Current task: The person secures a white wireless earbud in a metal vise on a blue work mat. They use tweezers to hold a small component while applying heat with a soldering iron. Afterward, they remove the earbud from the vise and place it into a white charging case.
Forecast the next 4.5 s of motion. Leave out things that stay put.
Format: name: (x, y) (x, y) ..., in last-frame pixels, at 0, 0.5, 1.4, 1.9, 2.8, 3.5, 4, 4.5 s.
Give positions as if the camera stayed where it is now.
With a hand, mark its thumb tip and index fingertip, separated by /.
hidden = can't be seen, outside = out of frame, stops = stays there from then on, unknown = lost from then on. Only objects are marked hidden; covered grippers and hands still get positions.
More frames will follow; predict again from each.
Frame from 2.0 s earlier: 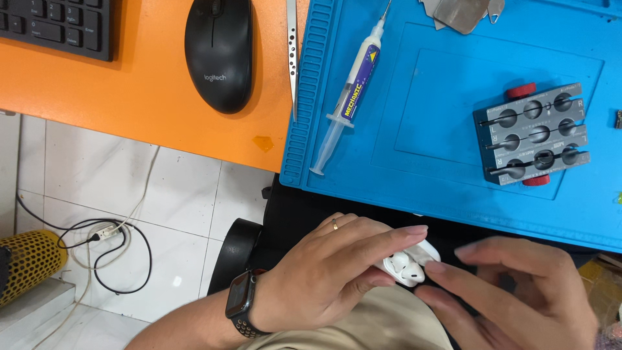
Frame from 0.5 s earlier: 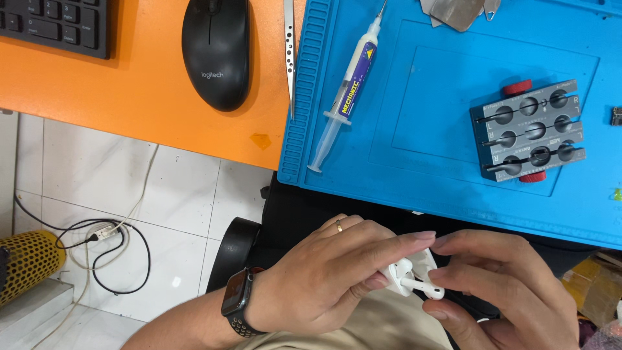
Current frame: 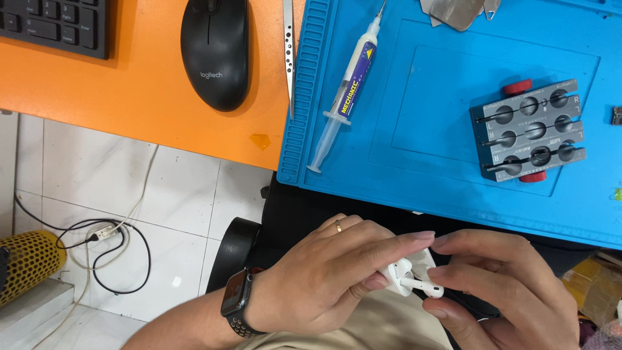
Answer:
white wireless earbud: (425, 287) (416, 285) (408, 282) (409, 283) (413, 286) (436, 291) stops
right hand: (427, 300)/(431, 273) (427, 304)/(428, 269) (421, 301)/(420, 269) (413, 299)/(416, 271) (420, 294)/(419, 280) (462, 301)/(456, 274) stops

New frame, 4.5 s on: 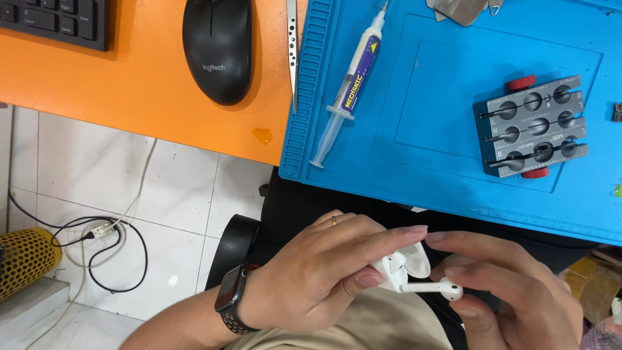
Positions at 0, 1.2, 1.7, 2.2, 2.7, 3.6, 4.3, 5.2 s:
white earbud charging case: (401, 266) (403, 274) (411, 284) (408, 284) stops
white wireless earbud: (435, 288) (435, 292) (433, 301) (413, 295) (410, 294) (428, 307) (426, 306) (412, 298)
left hand: (378, 272)/(413, 233) (387, 284)/(413, 242) (392, 289)/(420, 254) (392, 287)/(421, 254) (385, 284)/(418, 252) (383, 286)/(421, 254) stops
right hand: (463, 295)/(453, 271) (452, 303)/(451, 284) (450, 313)/(443, 288) (437, 317)/(436, 279) (429, 314)/(433, 279) (434, 318)/(436, 296) (428, 325)/(431, 292) (416, 316)/(421, 280)

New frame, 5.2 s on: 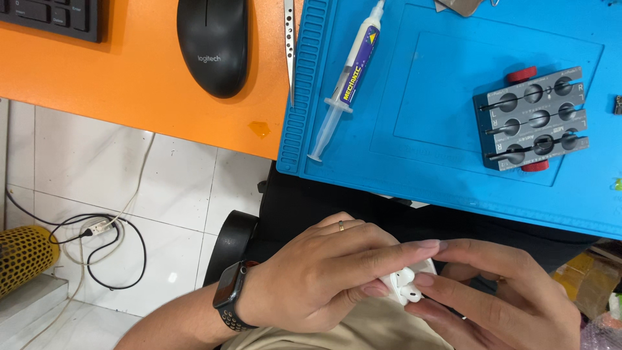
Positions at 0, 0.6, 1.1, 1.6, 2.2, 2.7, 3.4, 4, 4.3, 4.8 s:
white earbud charging case: (404, 281) (405, 280) (404, 280) (403, 279) (404, 280) (407, 285) (406, 288) (404, 288) (415, 298) outside
white wireless earbud: (411, 293) (425, 301) (420, 298) (408, 293) (411, 293) (418, 298) (417, 303) (411, 301) (427, 315) outside
left hand: (382, 278)/(424, 247) (384, 280)/(421, 248) (383, 279)/(420, 248) (381, 279)/(420, 248) (385, 282)/(423, 250) (388, 283)/(428, 254) (385, 284)/(428, 260) (385, 286)/(429, 258) (391, 291)/(442, 273) outside
right hand: (415, 311)/(420, 274) (428, 311)/(434, 291) (423, 308)/(427, 285) (412, 315)/(419, 275) (408, 315)/(424, 285) (423, 305)/(421, 286) (418, 313)/(417, 293) (403, 316)/(413, 290) (434, 326)/(431, 305) outside

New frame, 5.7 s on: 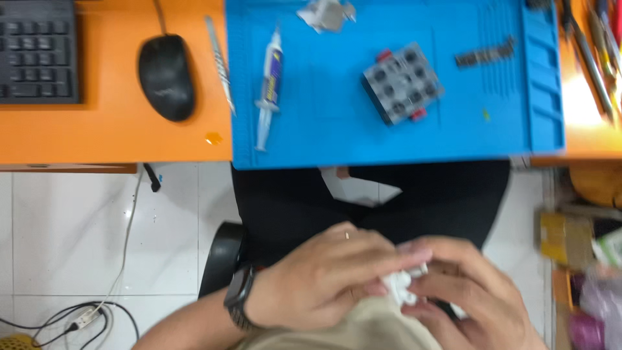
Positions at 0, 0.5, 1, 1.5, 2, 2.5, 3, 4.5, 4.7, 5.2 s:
white earbud charging case: (399, 285) (376, 241) (381, 239) (383, 239) (385, 240) (387, 240) (387, 234) hidden hidden hidden
white wireless earbud: (407, 297) (395, 257) (386, 246) (396, 250) (392, 257) (394, 248) (394, 242) (462, 198) (429, 206) (424, 212)
left hand: (382, 289)/(424, 253) (363, 248)/(385, 214) (366, 246)/(388, 213) (369, 247)/(390, 212) (371, 246)/(395, 213) (373, 247)/(397, 213) (373, 243)/(395, 209) (225, 101)/(231, 62) (387, 208)/(391, 160) (411, 203)/(412, 187)
right hand: (408, 308)/(409, 294) (398, 278)/(395, 243) (399, 270)/(398, 242) (409, 257)/(404, 243) (392, 269)/(392, 251) (395, 282)/(398, 245) (399, 275)/(401, 236) (475, 205)/(466, 196) (450, 208)/(428, 202) (441, 201)/(420, 206)

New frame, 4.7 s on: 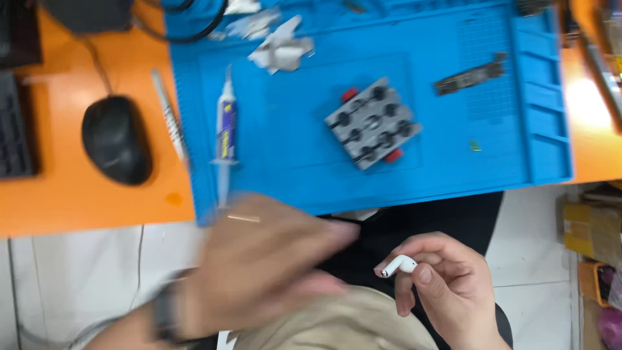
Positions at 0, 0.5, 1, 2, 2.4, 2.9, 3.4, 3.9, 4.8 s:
white wireless earbud: (399, 264) (393, 273) (389, 277) (391, 285) (390, 283) (406, 289) (416, 283) (461, 217) (433, 160)
grey metal vise with red knobs: (372, 123) (372, 123) (372, 123) (372, 123) (372, 123) (372, 123) (372, 123) (382, 132) (379, 145)
left hand: (334, 297)/(336, 242) (360, 292)/(363, 271) (351, 291)/(357, 276) (357, 300)/(359, 284) (354, 303)/(360, 288) (338, 295)/(355, 294) (319, 272)/(341, 263) (340, 188)/(401, 122) (392, 220)/(403, 86)
right hand: (420, 271)/(401, 256) (407, 268)/(392, 261) (407, 267)/(388, 265) (406, 272)/(386, 275) (406, 271)/(386, 273) (423, 293)/(409, 270) (438, 286)/(435, 267) (481, 220)/(485, 206) (448, 156)/(442, 142)

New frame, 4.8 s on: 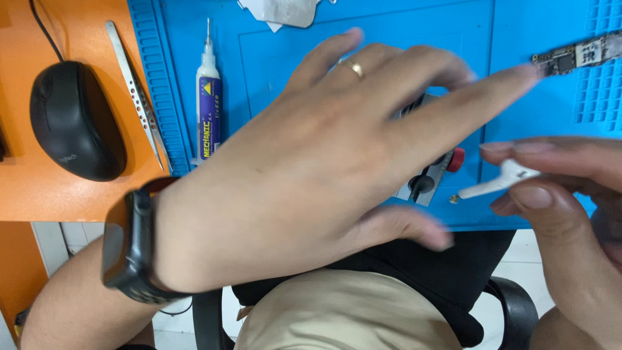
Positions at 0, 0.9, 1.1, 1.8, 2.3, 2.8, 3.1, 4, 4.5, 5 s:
white wireless earbud: (499, 181) (321, 160) (325, 154) (313, 174) (349, 180) (366, 208) (366, 212) (354, 208) (373, 199) (360, 214)
grey metal vise with red knobs: (420, 160) (397, 128) (396, 129) (368, 166) (333, 158) (321, 161) (322, 162) (329, 170) stops
left hand: (424, 266)/(483, 81) (334, 171)/(311, 131) (333, 163)/(310, 129) (326, 195)/(288, 181) (363, 210)/(327, 184) (371, 225)/(343, 211) (368, 215)/(342, 209) (356, 207)/(335, 181) (361, 201)/(346, 178) (340, 159)/(360, 131)
right hand: (527, 183)/(520, 154) (443, 197)/(475, 108) (405, 214)/(441, 90) (415, 226)/(424, 100) (350, 245)/(407, 204) (403, 217)/(400, 199) (402, 215)/(398, 202) (388, 217)/(377, 200) (385, 231)/(377, 205) (392, 254)/(385, 211)

